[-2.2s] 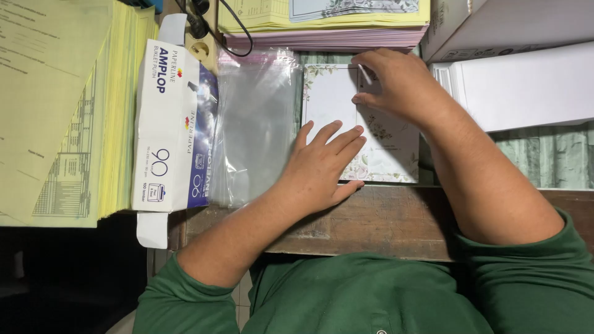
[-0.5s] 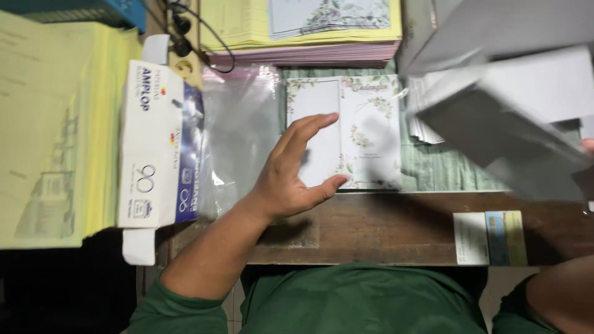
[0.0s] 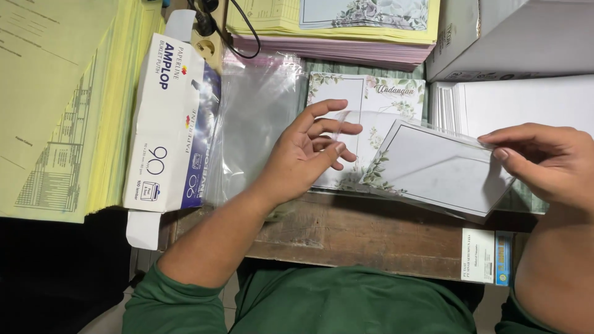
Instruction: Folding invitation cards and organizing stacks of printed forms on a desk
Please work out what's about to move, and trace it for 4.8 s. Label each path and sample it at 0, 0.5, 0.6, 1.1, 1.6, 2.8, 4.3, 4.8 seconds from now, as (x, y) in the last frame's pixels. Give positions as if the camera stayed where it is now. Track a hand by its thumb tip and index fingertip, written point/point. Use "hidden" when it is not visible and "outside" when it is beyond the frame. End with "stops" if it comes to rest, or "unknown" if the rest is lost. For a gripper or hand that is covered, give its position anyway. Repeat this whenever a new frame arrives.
folded floral invitation card: (438, 170) (425, 166) (422, 165) (407, 122) (103, 71) (232, 75) (379, 141) (367, 139)
clear plastic sleeve: (422, 165) (414, 162) (413, 162) (412, 125) (369, 112) (260, 143) (260, 135) (260, 135)
left hand: (344, 148)/(345, 108) (356, 157)/(351, 149) (358, 160)/(358, 148) (318, 123)/(316, 123) (126, 147)/(90, 143) (161, 150)/(145, 126) (373, 194)/(349, 120) (354, 171)/(335, 114)
right hand: (497, 152)/(486, 141) (481, 153)/(470, 140) (479, 154)/(468, 142) (476, 152)/(498, 103) (382, 155)/(377, 149) (246, 217)/(245, 186) (380, 207)/(388, 109) (393, 194)/(375, 128)

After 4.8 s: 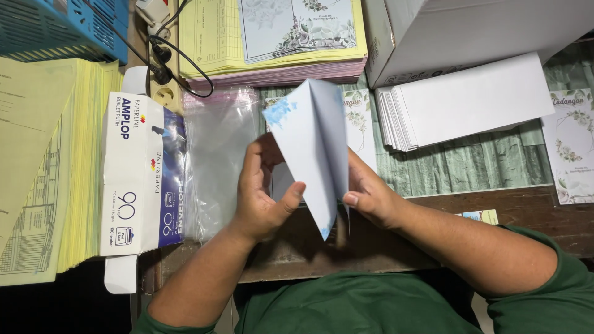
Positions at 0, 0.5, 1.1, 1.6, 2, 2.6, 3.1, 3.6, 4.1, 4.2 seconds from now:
folded floral invitation card: (314, 153) (318, 141) (305, 139) (320, 144) (316, 147) stops
left hand: (302, 185)/(277, 137) (302, 165)/(292, 128) (278, 164)/(256, 114) (235, 154)/(214, 115) (297, 169)/(287, 134) (302, 177)/(289, 147) (301, 176)/(288, 146) (324, 205)/(322, 174) stops
right hand: (345, 199)/(323, 142) (398, 172)/(346, 139) (322, 192)/(300, 177) (312, 209)/(302, 160) (311, 206)/(306, 169) (312, 207)/(303, 174) (313, 211)/(302, 173) (329, 168)/(319, 146) (311, 123)/(304, 95) (309, 120)/(304, 92)

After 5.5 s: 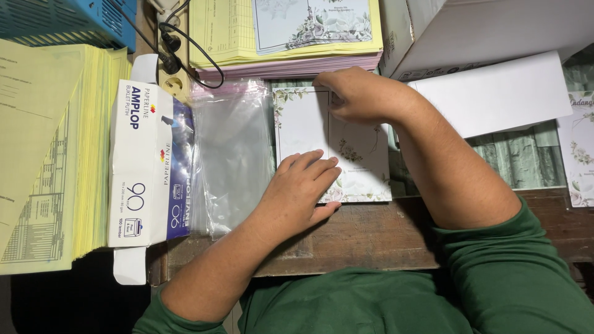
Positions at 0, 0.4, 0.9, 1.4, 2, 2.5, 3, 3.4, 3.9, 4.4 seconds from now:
stack of floral invitation cards: (331, 144) (331, 144) (331, 144) (340, 146) (365, 115) (358, 151) (355, 152) (354, 157) (359, 158) (365, 169)
left hand: (335, 205)/(337, 173) (338, 206)/(336, 173) (338, 208)/(337, 174) (343, 209)/(333, 179) (313, 168)/(297, 180) (309, 159)/(303, 126) (309, 167)/(303, 133) (308, 168)/(302, 160) (308, 166)/(310, 153) (313, 181)/(314, 160)
right hand: (334, 106)/(320, 85) (342, 104)/(319, 89) (338, 98)/(317, 91) (355, 97)/(334, 87) (438, 92)/(442, 63) (414, 161)/(411, 113) (402, 161)/(411, 110) (401, 162)/(408, 116) (401, 162)/(413, 122) (415, 167)/(417, 129)

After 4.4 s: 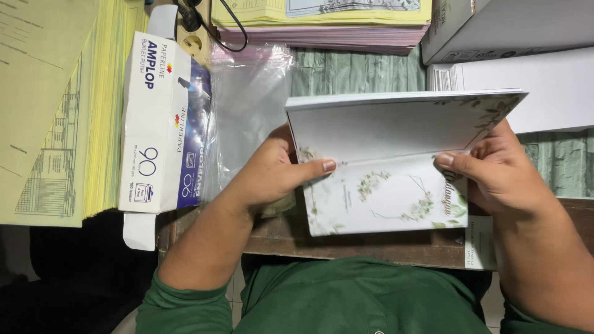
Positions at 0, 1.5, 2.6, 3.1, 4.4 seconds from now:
stack of floral invitation cards: (390, 160) (377, 153) (413, 152) (408, 145) (404, 129)
left hand: (332, 166)/(336, 144) (323, 163)/(337, 159) (337, 155)/(333, 133) (335, 162)/(320, 129) (333, 146)/(323, 123)
right hand: (444, 162)/(453, 120) (470, 151)/(436, 148) (419, 157)/(419, 144) (410, 157)/(446, 125) (412, 147)/(423, 126)

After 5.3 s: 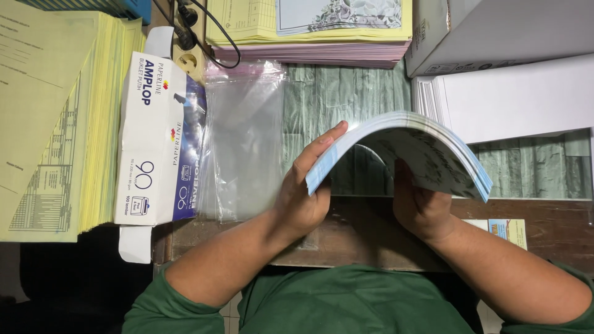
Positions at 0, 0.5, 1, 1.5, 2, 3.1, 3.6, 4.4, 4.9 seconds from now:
stack of floral invitation cards: (401, 147) (391, 127) (384, 113) (355, 122) (351, 122) stops
left hand: (328, 163)/(330, 135) (314, 154)/(304, 134) (310, 156)/(294, 128) (308, 158)/(292, 123) (306, 153)/(291, 124) (335, 162)/(337, 149) (341, 165)/(343, 153) (331, 167)/(328, 139) (329, 164)/(326, 163)
right hand: (400, 160)/(397, 142) (413, 158)/(426, 126) (422, 154)/(436, 132) (411, 159)/(421, 117) (405, 157)/(417, 120) unknown

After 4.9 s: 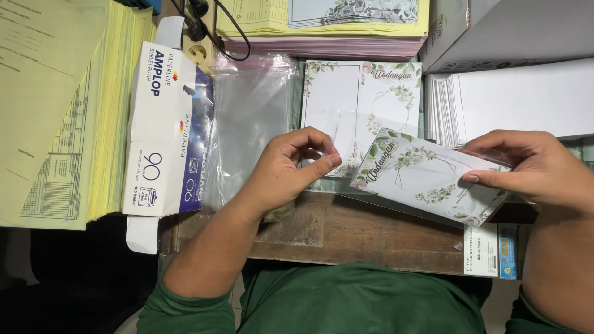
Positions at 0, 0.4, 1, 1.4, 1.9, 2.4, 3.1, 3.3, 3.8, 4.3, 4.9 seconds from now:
folded floral invitation card: (430, 177) (423, 183) (420, 181) (404, 184) (288, 81) (239, 69) (173, 88) (172, 90) (216, 86) (254, 89) (351, 90)
clear plastic sleeve: (418, 169) (411, 179) (409, 176) (397, 181) (444, 129) (481, 98) (258, 153) (254, 157) (264, 164) (257, 181) (257, 181)
left hand: (337, 159)/(333, 158) (321, 148)/(348, 164) (343, 172)/(353, 157) (342, 168)/(344, 164) (208, 114)/(207, 78) (163, 137)/(147, 102) (121, 175)/(71, 149) (118, 179)/(69, 159) (139, 163)/(92, 136) (166, 145)/(163, 125) (371, 166)/(330, 58)
right hand: (472, 184)/(462, 158) (462, 186)/(453, 163) (459, 187)/(448, 163) (450, 189)/(438, 168) (488, 164)/(488, 144) (498, 143)/(509, 130) (296, 183)/(299, 159) (292, 196)/(291, 150) (277, 188)/(278, 150) (312, 173)/(322, 176) (364, 178)/(368, 53)

